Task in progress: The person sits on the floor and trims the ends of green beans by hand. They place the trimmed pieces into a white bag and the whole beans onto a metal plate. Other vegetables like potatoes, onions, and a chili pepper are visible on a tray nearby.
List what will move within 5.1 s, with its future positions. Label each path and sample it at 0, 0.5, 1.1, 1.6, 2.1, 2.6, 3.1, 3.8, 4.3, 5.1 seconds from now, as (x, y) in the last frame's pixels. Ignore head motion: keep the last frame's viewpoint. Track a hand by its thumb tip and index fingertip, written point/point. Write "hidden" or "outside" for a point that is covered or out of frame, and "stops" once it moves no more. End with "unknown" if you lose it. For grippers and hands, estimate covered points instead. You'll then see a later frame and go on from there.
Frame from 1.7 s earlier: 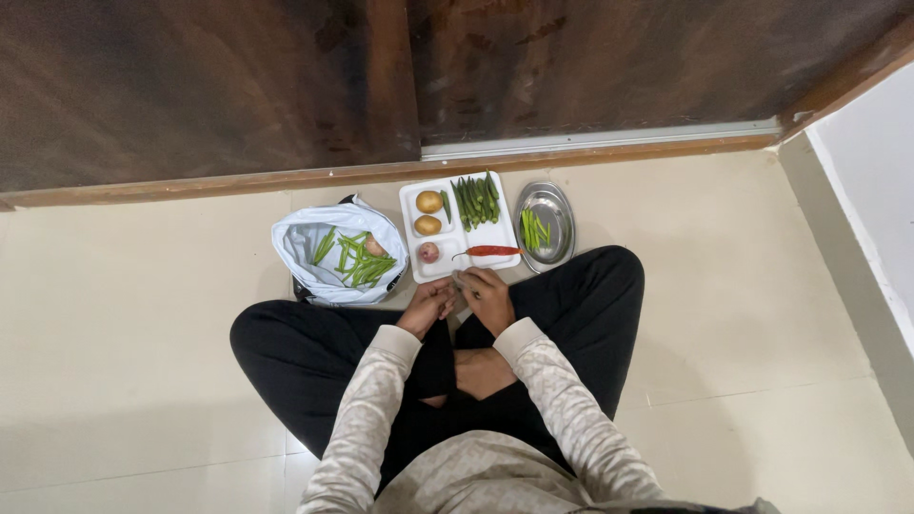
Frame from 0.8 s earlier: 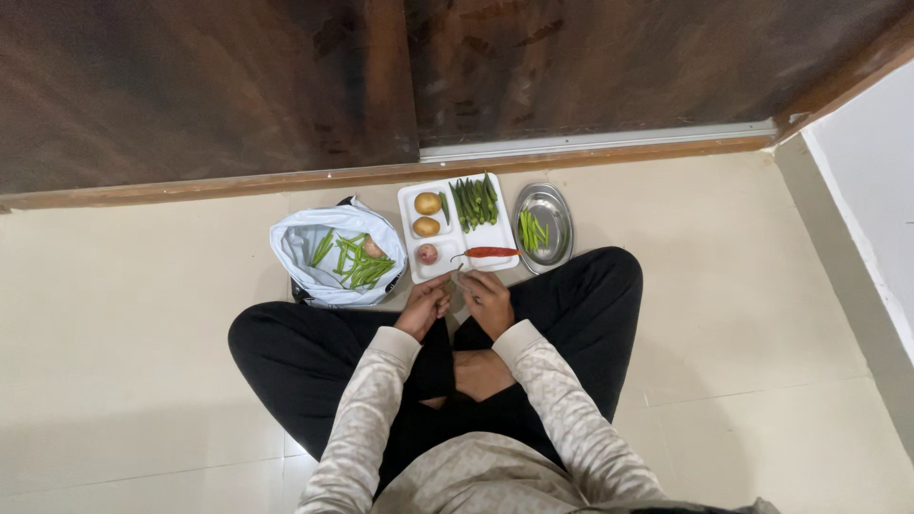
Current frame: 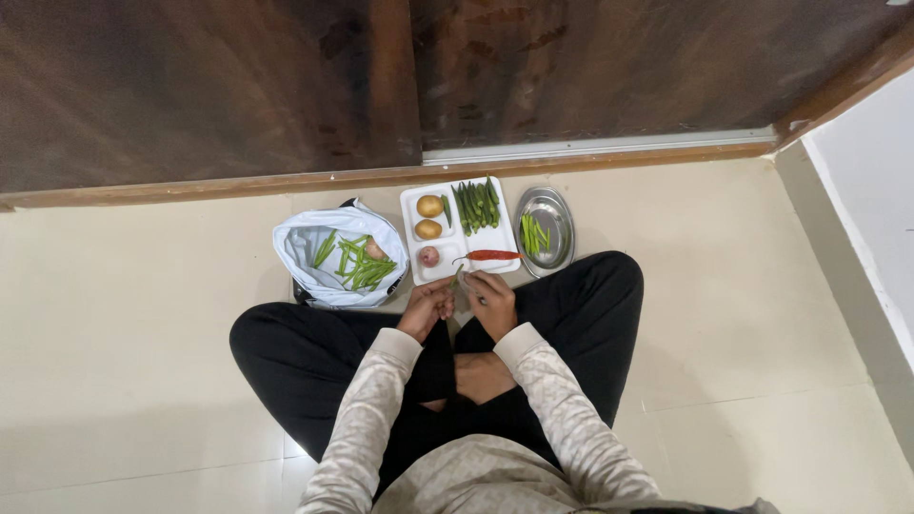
green bean: (456, 277) (461, 276) (455, 284) (455, 286) (455, 284) (455, 282) (456, 280) (459, 285) (460, 292) (474, 272)
left hand: (445, 294)/(455, 281) (448, 294)/(456, 273) (443, 296)/(453, 284) (447, 297)/(456, 284) (446, 297)/(460, 282) (444, 300)/(453, 285) (451, 298)/(463, 282) (451, 299)/(462, 281) (452, 298)/(462, 283) (474, 283)/(486, 262)

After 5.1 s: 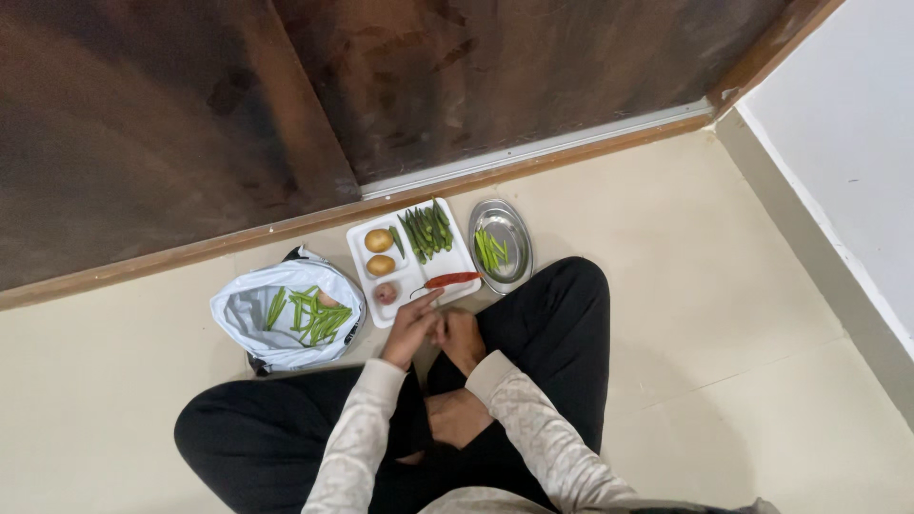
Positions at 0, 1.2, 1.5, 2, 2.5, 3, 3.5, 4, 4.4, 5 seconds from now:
green bean: (433, 304) (501, 257) hidden hidden hidden hidden hidden hidden hidden hidden
left hand: (434, 316)/(444, 291) (492, 267)/(511, 258) (492, 257)/(507, 248) (489, 260)/(508, 245) (280, 305)/(281, 295) (344, 332)/(285, 285) (322, 313)/(293, 281) (298, 308)/(300, 289) (306, 316)/(296, 306) (314, 323)/(304, 317)

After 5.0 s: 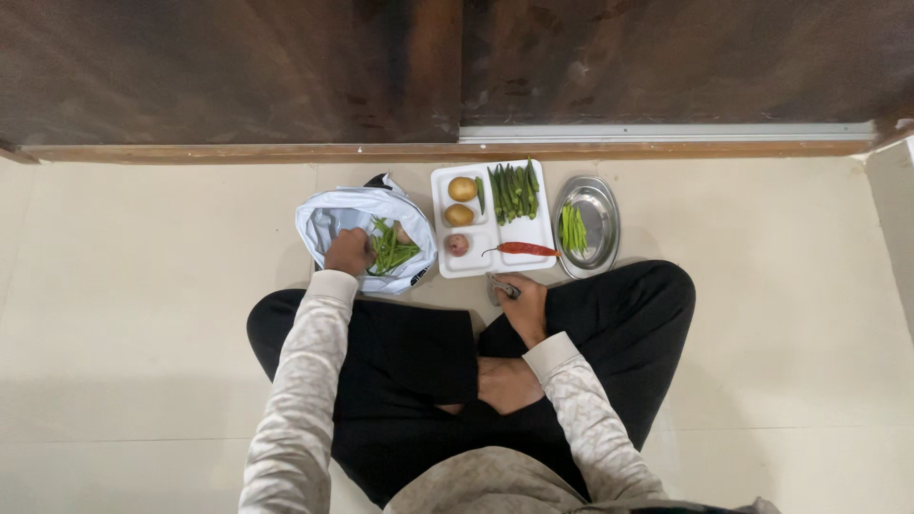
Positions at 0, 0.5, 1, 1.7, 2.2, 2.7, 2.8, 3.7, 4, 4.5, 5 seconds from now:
small knife: (506, 288) (505, 283) (490, 297) (491, 295) (501, 287) (492, 295) (490, 298) (489, 286) (497, 283) (492, 286) hidden
green bean: hidden (372, 255) (478, 271) (478, 278) (476, 269) (475, 284) (476, 291) (479, 275) (480, 276) (482, 273) hidden
left hand: (372, 257)/(364, 249) (374, 260)/(376, 247) (464, 287)/(476, 271) (471, 290)/(484, 279) (467, 283)/(473, 275) (459, 285)/(470, 281) (478, 290)/(472, 296) (464, 278)/(475, 268) stops
right hand: (498, 288)/(499, 275) (498, 283)/(499, 269) (487, 294)/(483, 281) (487, 293)/(483, 279) (490, 290)/(488, 275) (481, 308)/(474, 297) (478, 311)/(472, 303) (486, 286)/(482, 272) (492, 287)/(489, 268) (491, 285)/(485, 269) (483, 290)/(477, 277)

